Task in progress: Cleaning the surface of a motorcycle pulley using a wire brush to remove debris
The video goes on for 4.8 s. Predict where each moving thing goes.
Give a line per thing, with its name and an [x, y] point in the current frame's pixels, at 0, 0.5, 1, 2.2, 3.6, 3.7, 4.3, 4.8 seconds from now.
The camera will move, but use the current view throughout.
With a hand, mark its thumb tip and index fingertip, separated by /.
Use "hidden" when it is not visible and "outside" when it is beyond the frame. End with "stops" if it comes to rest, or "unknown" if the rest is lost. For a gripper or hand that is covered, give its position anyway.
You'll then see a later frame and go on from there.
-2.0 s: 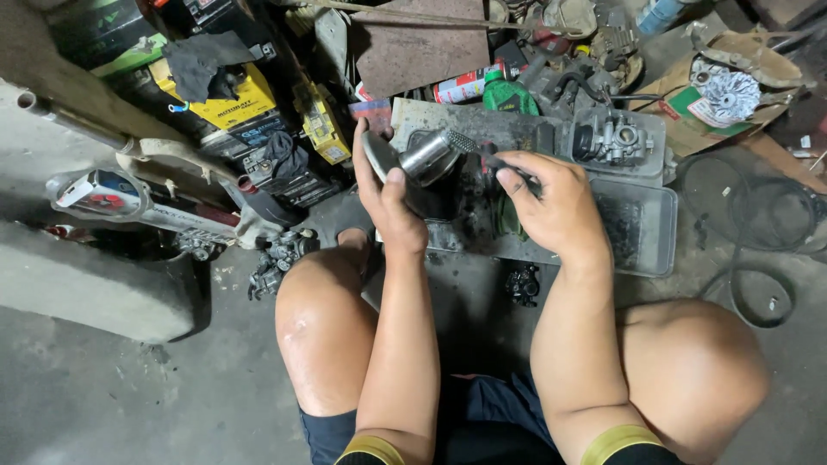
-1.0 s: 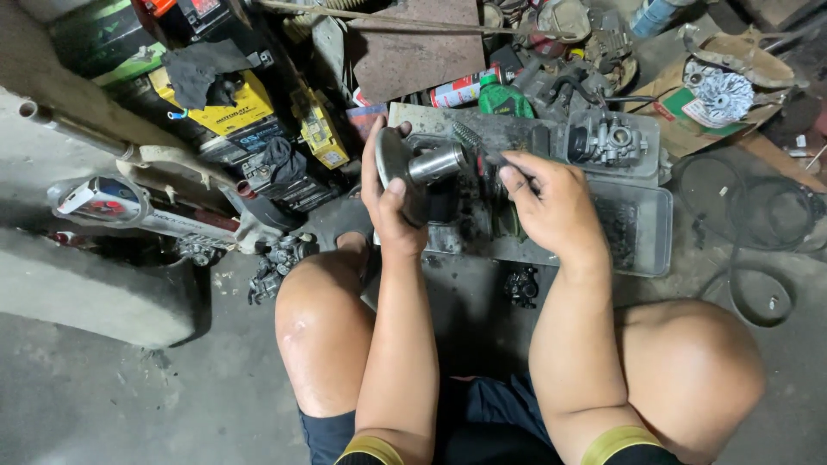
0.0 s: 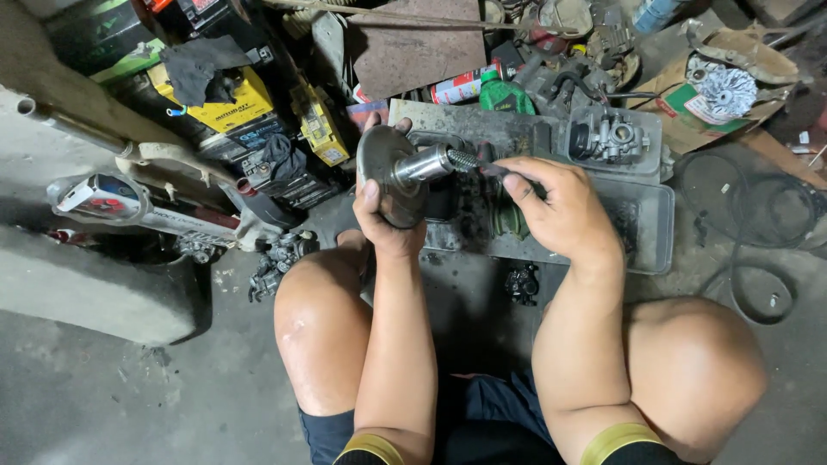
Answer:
metal pulley with shaft: [401, 173] [404, 172] [410, 167] [422, 169] [405, 164] [401, 160] [411, 169] [416, 175]
small wire brush: [495, 171] [503, 157] [471, 171] [483, 155] [476, 162] [459, 176] [470, 158] [456, 169]
left hand: [373, 185]/[367, 113] [387, 176]/[370, 115] [393, 163]/[367, 123] [470, 185]/[382, 134] [431, 179]/[351, 144] [415, 172]/[349, 139] [367, 162]/[370, 129] [359, 159]/[393, 138]
right hand: [510, 174]/[495, 168] [519, 169]/[511, 158] [489, 175]/[480, 168] [501, 173]/[493, 164] [491, 175]/[483, 166] [477, 183]/[470, 176] [473, 163]/[467, 153] [471, 173]/[465, 164]

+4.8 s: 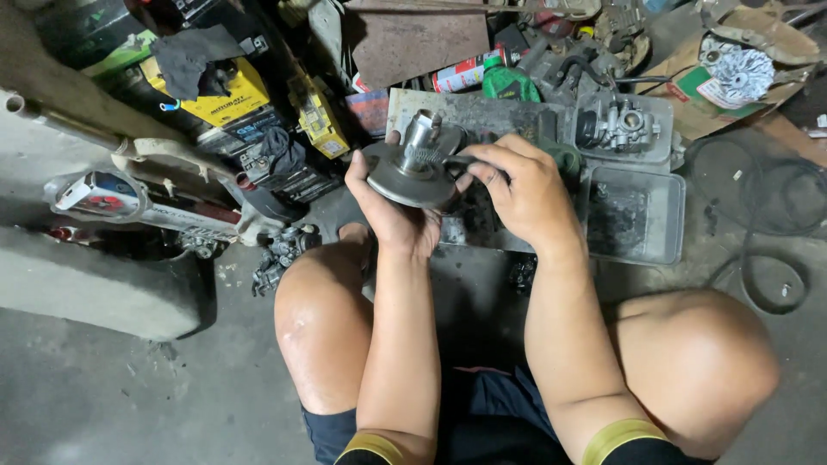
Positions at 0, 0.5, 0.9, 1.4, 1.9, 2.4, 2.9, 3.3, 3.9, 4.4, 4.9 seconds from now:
metal pulley with shaft: [413, 165] [416, 165] [412, 162] [412, 159] [408, 157] [406, 165] [407, 166] [413, 169] [415, 171] [420, 168] [442, 174]
small wire brush: [455, 159] [454, 168] [461, 159] [449, 177] [465, 163] [468, 152] [457, 166] [476, 162] [480, 161] [505, 139] [542, 141]
left hand: [354, 151]/[390, 127] [355, 146]/[401, 129] [363, 144]/[387, 125] [374, 146]/[356, 123] [375, 149]/[354, 122] [345, 158]/[372, 120] [339, 157]/[387, 115] [349, 156]/[408, 121] [350, 154]/[409, 121] [362, 147]/[408, 115] [383, 137]/[437, 120]
right hand: [471, 164]/[464, 153] [470, 173]/[465, 165] [470, 169]/[468, 156] [465, 184]/[455, 177] [479, 173]/[474, 165] [475, 163]/[470, 150] [471, 172]/[470, 159] [483, 167]/[481, 154] [488, 164]/[489, 152] [491, 161]/[505, 132] [489, 157]/[513, 157]

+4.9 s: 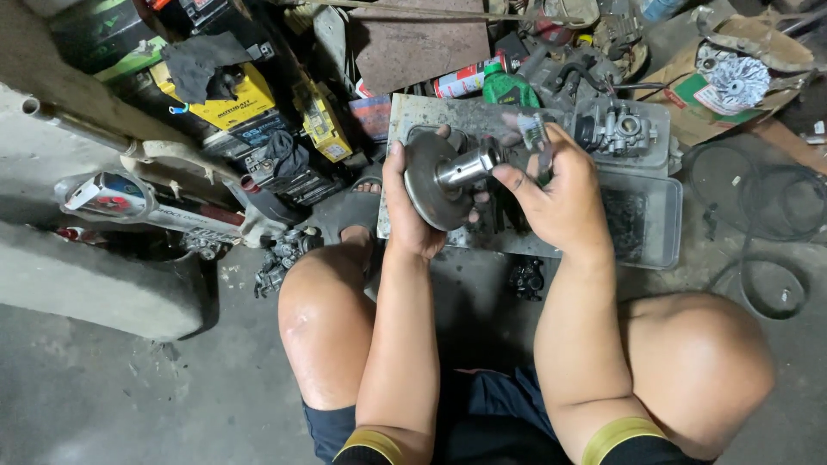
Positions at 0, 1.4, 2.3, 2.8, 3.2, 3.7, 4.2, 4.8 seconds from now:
metal pulley with shaft: [443, 178] [445, 173] [393, 171] [393, 170] [395, 167] [414, 170] stops
small wire brush: [539, 146] [535, 141] [461, 205] [472, 194] [496, 167] [468, 173] [468, 187] [453, 185]
left hand: [386, 142]/[439, 127] [404, 144]/[416, 125] [323, 176]/[351, 128] [324, 170]/[348, 130] [334, 155]/[350, 134] [361, 145]/[375, 135] [360, 148]/[364, 135] [375, 151]/[361, 132]
right hand: [488, 161]/[512, 161] [514, 142]/[517, 145] [472, 201]/[471, 200] [486, 191]/[474, 184] [508, 176]/[505, 171] [477, 177]/[478, 175] [481, 188]/[482, 191] [465, 189]/[467, 190]

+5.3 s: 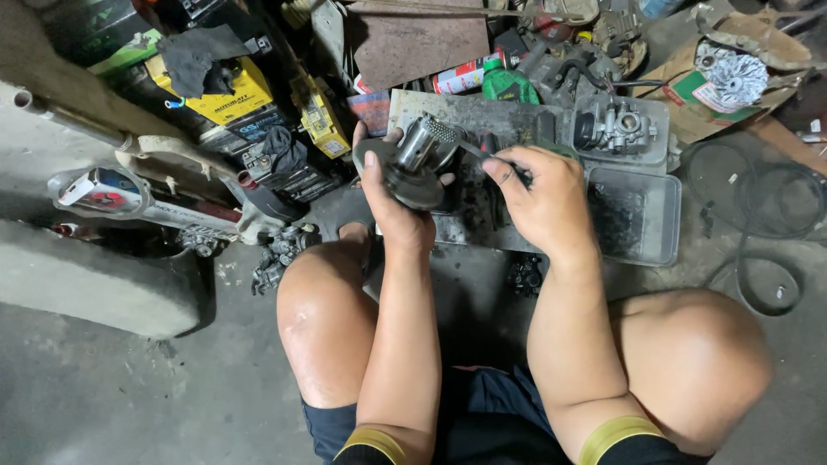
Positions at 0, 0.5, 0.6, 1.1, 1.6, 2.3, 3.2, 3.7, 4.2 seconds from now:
small wire brush: [474, 151] [487, 154] [487, 153] [493, 150] [499, 147] [472, 163] [507, 170] [509, 171] [513, 155]
left hand: [366, 151]/[352, 126] [378, 155]/[354, 125] [387, 154]/[361, 120] [426, 168]/[359, 114] [430, 176]/[362, 118] [377, 164]/[361, 122] [398, 172]/[375, 105] [408, 170]/[389, 111] [384, 159]/[375, 116]
right hand: [487, 157]/[490, 165] [503, 160]/[505, 164] [503, 160]/[503, 165] [511, 162]/[506, 168] [514, 156]/[512, 162] [489, 167]/[488, 168] [533, 165]/[538, 189] [528, 164]/[534, 175] [524, 155]/[542, 152]

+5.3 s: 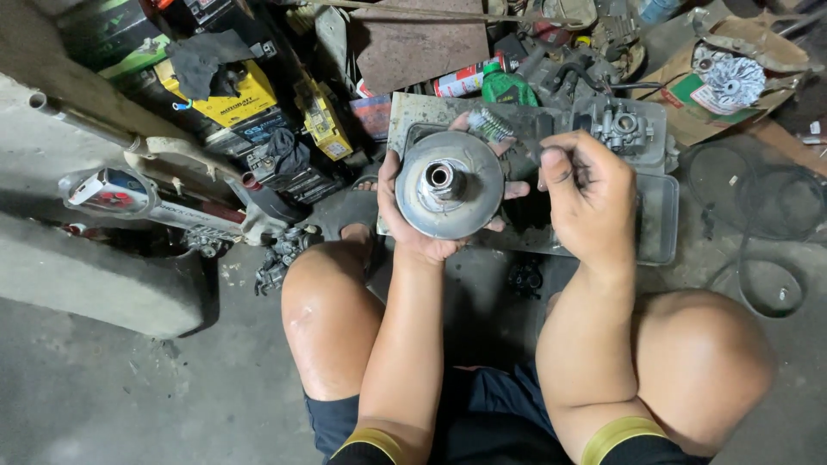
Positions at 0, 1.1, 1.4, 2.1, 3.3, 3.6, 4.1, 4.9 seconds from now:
metal pulley with shaft: [447, 183] [409, 179] [411, 176] [442, 175] [445, 180] [460, 187] stops
small wire brush: [523, 143] [513, 187] [520, 179] [517, 199] [526, 194] [517, 205] [543, 196] [531, 202]
left hand: [387, 152]/[464, 109] [364, 195]/[369, 103] [371, 197]/[368, 99] [376, 160]/[435, 87] [391, 167]/[451, 90] [406, 161]/[490, 110] [410, 157]/[492, 109] [416, 161]/[490, 116]
right hand: [548, 145]/[533, 158] [537, 184]/[539, 209] [543, 178]/[543, 195] [539, 210]/[544, 196] [553, 208]/[550, 191] [544, 216]/[538, 199] [571, 207]/[569, 196] [558, 211]/[555, 199]

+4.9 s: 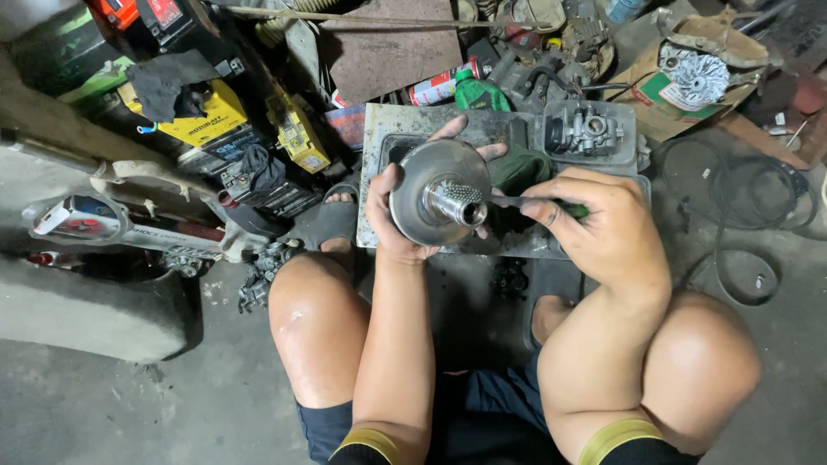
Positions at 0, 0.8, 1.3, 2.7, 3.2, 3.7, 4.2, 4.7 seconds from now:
metal pulley with shaft: [439, 194] [431, 190] [432, 191] [401, 176] [390, 168] [386, 170] [396, 172] [403, 171]
small wire brush: [507, 201] [483, 220] [499, 217] [499, 181] [477, 162] [453, 160] [441, 169] [442, 176]
left hand: [391, 167]/[462, 119] [377, 167]/[447, 113] [382, 164]/[450, 115] [401, 180]/[374, 108] [394, 164]/[354, 115] [373, 152]/[339, 118] [343, 162]/[360, 134] [350, 161]/[373, 138]
right hand: [533, 209]/[530, 197] [508, 225]/[508, 212] [525, 220]/[522, 210] [518, 186]/[520, 193] [497, 171]/[499, 166] [470, 168]/[470, 172] [457, 171]/[454, 169] [458, 177]/[456, 180]

